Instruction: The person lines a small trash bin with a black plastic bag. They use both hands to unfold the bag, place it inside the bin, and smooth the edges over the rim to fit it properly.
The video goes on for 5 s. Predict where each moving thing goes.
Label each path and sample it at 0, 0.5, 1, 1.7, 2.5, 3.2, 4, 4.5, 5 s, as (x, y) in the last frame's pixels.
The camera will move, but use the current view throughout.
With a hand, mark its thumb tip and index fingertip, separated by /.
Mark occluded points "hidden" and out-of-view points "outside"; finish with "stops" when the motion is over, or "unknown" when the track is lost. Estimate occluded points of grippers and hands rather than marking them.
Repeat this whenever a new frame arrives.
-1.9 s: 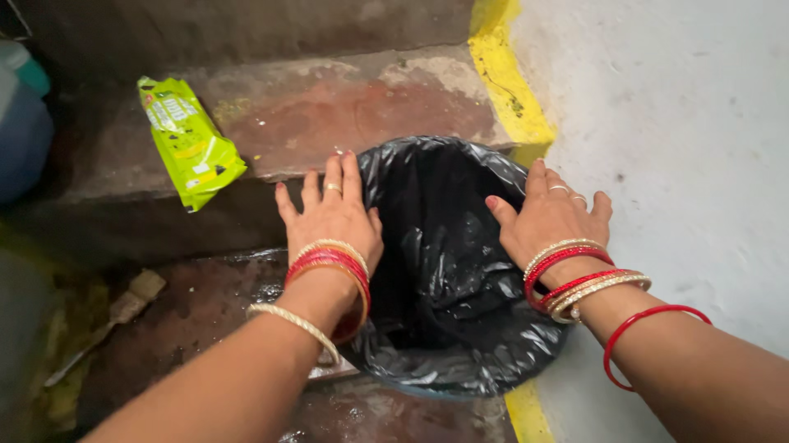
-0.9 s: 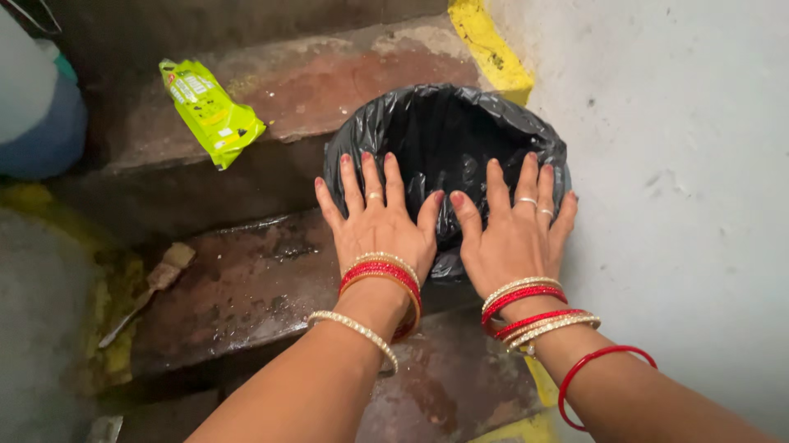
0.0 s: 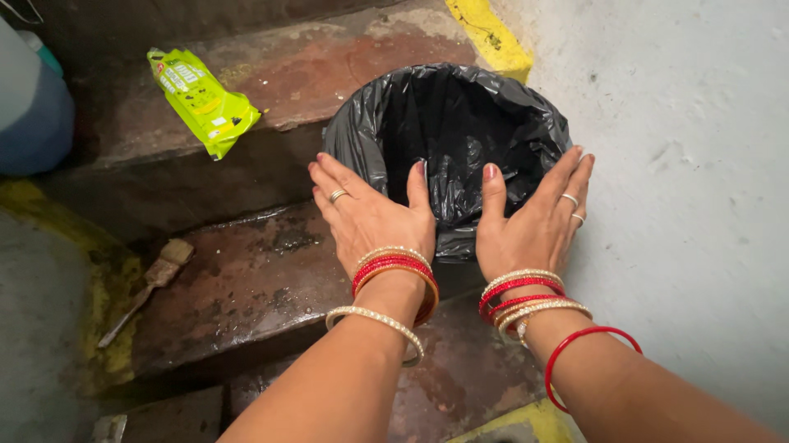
left hand: (418, 165)/(316, 154) (439, 161)/(341, 138) (450, 177)/(363, 147) (439, 188)/(362, 147) (427, 167)/(348, 143) (425, 167)/(340, 145) (412, 150)/(326, 114) (367, 125)/(321, 91) (364, 141)/(326, 90)
right hand: (490, 172)/(582, 149) (491, 174)/(578, 159) (484, 163)/(546, 127) (490, 161)/(576, 134) (496, 167)/(572, 154) (465, 157)/(515, 123) (469, 149)/(497, 119) (380, 110)/(376, 72) (365, 107)/(372, 70)

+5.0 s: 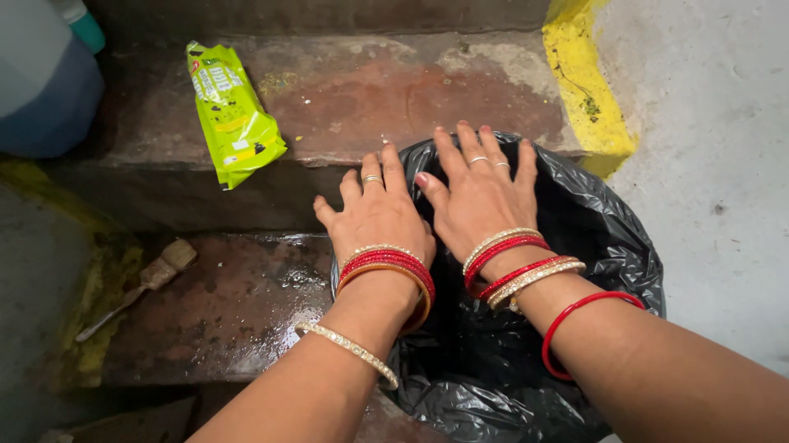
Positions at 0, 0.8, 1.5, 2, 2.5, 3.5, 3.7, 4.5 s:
left hand: (413, 216)/(382, 146) (453, 259)/(372, 180) (482, 297)/(383, 232) stops
right hand: (425, 180)/(445, 131) (536, 216)/(611, 180) (557, 276)/(664, 252) (572, 276)/(670, 257) (583, 276)/(679, 243) (579, 281)/(646, 250) (594, 278)/(689, 260) (593, 279)/(688, 264)

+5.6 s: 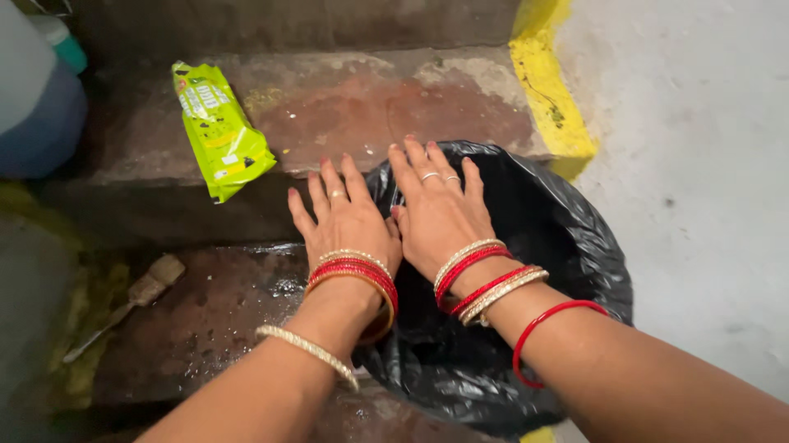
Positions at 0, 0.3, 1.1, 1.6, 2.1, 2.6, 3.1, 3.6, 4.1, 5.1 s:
black plastic trash bag: (487, 285) (493, 285) (482, 275) (485, 282) (501, 316) (490, 342) (492, 349) (486, 347) (498, 327) (473, 290)
left hand: (393, 216)/(339, 158) (380, 213)/(339, 165) (383, 238)/(319, 189) (408, 300)/(327, 239) (419, 385)/(399, 330) (386, 408)/(403, 401) (376, 426)/(399, 395) outside/(432, 429) (482, 319)/(436, 261) (436, 225)/(388, 168)
right hand: (399, 211)/(399, 147) (385, 211)/(380, 144) (491, 227)/(556, 162) (501, 305)/(579, 243) (454, 358)/(495, 306) outside/(437, 422) outside outside/(531, 417) (530, 336)/(563, 281) (515, 211)/(567, 167)

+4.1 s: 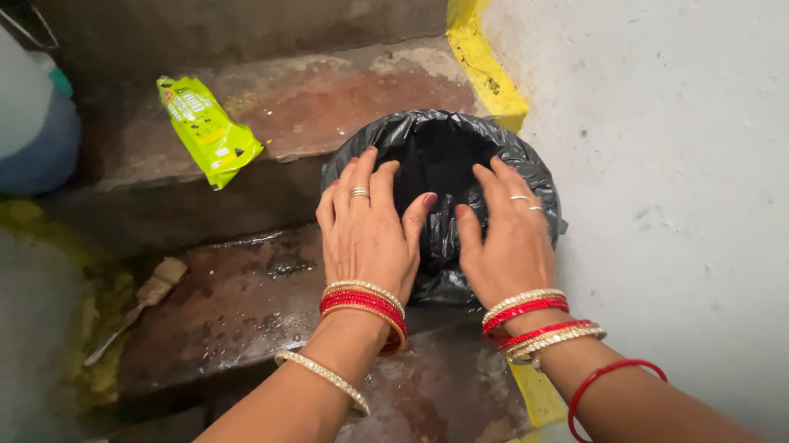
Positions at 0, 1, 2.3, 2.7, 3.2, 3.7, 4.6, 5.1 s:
black plastic trash bag: (440, 207) (428, 212) (435, 208) (433, 207) (426, 208) (421, 201) (430, 195) (430, 197)
left hand: (427, 198)/(389, 166) (391, 163)/(347, 128) (374, 184)/(337, 119) (377, 180)/(337, 122) (455, 181)/(432, 130) (535, 219)/(517, 200) (536, 219)/(523, 185) (545, 252)/(527, 174)
right hand: (464, 210)/(480, 169) (450, 146)/(484, 109) (393, 141)/(411, 102) (437, 148)/(468, 107) (507, 163)/(529, 138) (541, 185)/(547, 193) (540, 186)/(551, 193) (555, 197)/(552, 190)

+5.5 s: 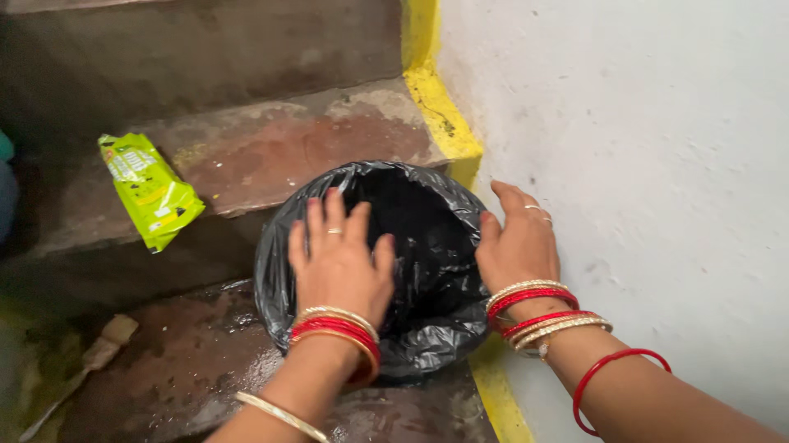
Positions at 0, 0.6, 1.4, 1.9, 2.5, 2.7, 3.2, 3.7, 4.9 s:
left hand: (385, 239)/(359, 203) (317, 252)/(274, 212) (286, 249)/(254, 201) (292, 258)/(253, 196) (301, 254)/(257, 198) (304, 256)/(260, 200) (303, 262)/(258, 203) (307, 262)/(261, 201) (325, 305)/(260, 270)
right hand: (489, 216)/(497, 187) (411, 216)/(452, 180) (291, 229)/(270, 184) (292, 197)/(313, 164) (349, 190)/(382, 152) (366, 197)/(401, 158) (393, 210)/(435, 172) (413, 232)/(465, 193) (339, 336)/(366, 276)

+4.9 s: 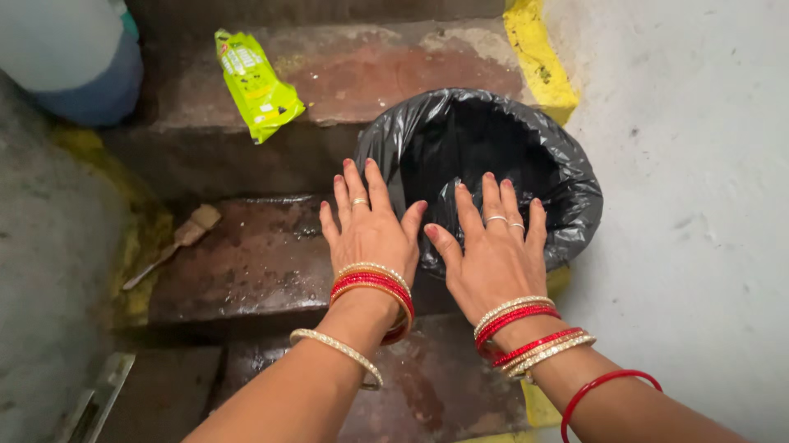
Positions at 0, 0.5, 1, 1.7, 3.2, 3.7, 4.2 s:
left hand: (419, 205)/(364, 162) (393, 201)/(357, 166) (392, 201)/(352, 166) (405, 202)/(365, 162) (369, 207)/(338, 168) (408, 169)/(355, 140) (413, 187)/(340, 160)
right hand: (434, 230)/(464, 184) (421, 227)/(447, 189) (412, 229)/(434, 198) (411, 235)/(433, 207) (397, 271)/(378, 217) (474, 195)/(515, 161) (484, 198)/(526, 171)

